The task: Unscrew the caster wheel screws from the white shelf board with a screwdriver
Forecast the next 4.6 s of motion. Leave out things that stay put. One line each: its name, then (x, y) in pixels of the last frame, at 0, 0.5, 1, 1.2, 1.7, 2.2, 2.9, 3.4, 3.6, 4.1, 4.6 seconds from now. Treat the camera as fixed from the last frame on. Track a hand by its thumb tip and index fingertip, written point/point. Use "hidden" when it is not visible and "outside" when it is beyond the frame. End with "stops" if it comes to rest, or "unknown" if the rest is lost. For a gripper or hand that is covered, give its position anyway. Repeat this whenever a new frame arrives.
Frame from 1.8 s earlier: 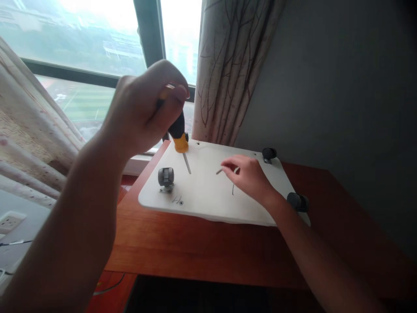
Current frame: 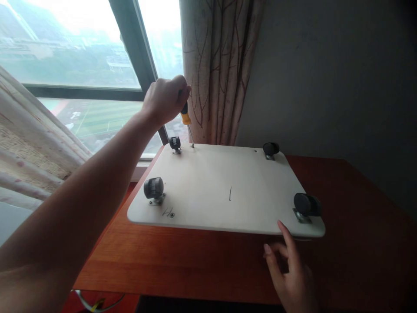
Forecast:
yellow and black screwdriver: (185, 113) (181, 113) (180, 113) (179, 112) (176, 113) (175, 114) (177, 113) (184, 112) stops
left hand: (190, 89)/(188, 92) (189, 88)/(172, 92) (186, 93)/(168, 90) (186, 92)/(166, 90) (179, 92)/(164, 93) (177, 92)/(164, 93) (178, 89)/(164, 90) (192, 98)/(179, 86) (190, 97)/(184, 88) (192, 98)/(184, 93) (199, 101)/(184, 101)
right hand: (268, 248)/(279, 223) (263, 241)/(275, 221) stops

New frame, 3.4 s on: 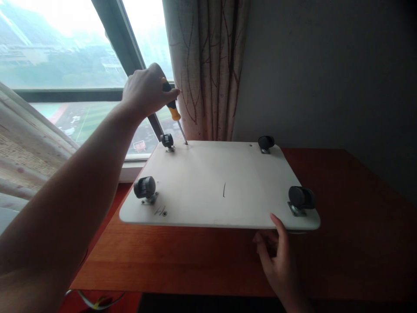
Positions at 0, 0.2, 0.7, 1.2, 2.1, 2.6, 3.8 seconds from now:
left hand: (179, 93)/(166, 82) (177, 93)/(171, 84) (179, 94)/(172, 90) (187, 97)/(172, 98) (183, 107)/(178, 101) (186, 108)/(176, 101) (178, 111)/(182, 100)

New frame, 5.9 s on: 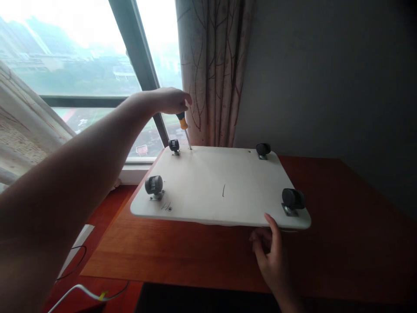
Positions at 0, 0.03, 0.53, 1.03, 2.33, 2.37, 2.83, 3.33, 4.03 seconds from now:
left hand: (186, 110)/(191, 106) (186, 111)/(193, 105) (190, 112)/(180, 109) (190, 110)/(188, 109) (192, 112)/(180, 111) (191, 113)/(182, 110) (197, 113)/(184, 112) (189, 115)/(177, 115) (193, 117)/(186, 110)

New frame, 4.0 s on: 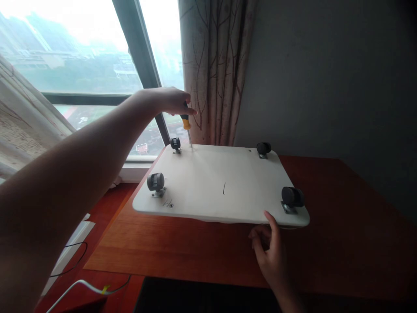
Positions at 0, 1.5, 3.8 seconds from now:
yellow and black screwdriver: (185, 120) (184, 119) (305, 242)
left hand: (195, 115)/(188, 109) (191, 109)/(182, 111) (298, 286)/(308, 279)
right hand: (255, 234)/(263, 212) (256, 234)/(263, 213) (289, 264)/(286, 249)

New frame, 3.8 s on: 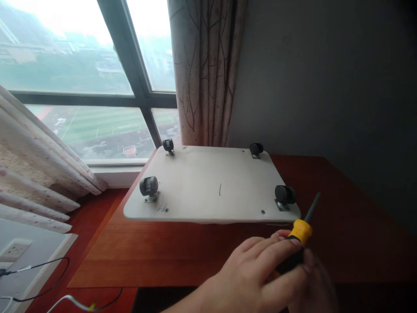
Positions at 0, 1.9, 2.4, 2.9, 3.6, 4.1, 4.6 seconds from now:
left hand: (296, 280)/(305, 272) (151, 163)/(155, 178) unknown
right hand: (285, 260)/(281, 245) (279, 174)/(275, 180) (280, 172)/(279, 173) (295, 176)/(288, 174) (282, 191)/(269, 182) (284, 190)/(271, 177) (292, 216)/(285, 207)

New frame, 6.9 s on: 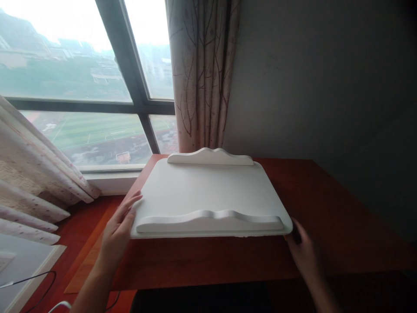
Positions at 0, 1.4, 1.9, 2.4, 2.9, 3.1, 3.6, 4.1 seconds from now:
yellow and black screwdriver: (295, 235) (232, 182) (284, 172) stops
white shelf board with caster wheels: (210, 194) (210, 194) (210, 194) (222, 187) (247, 180) (258, 178) (271, 177) (273, 176)
left hand: (137, 206)/(143, 198) (143, 205)/(144, 193) (144, 206)/(150, 196) (153, 202)/(160, 191) (189, 189)/(194, 177) (205, 187)/(209, 174) (223, 185)/(226, 173) (228, 182)/(226, 173)
right hand: (284, 228)/(288, 219) (241, 189)/(232, 186) (268, 191)/(264, 181) (291, 208)/(282, 199) (314, 198)/(306, 191) (326, 196)/(318, 189) unknown

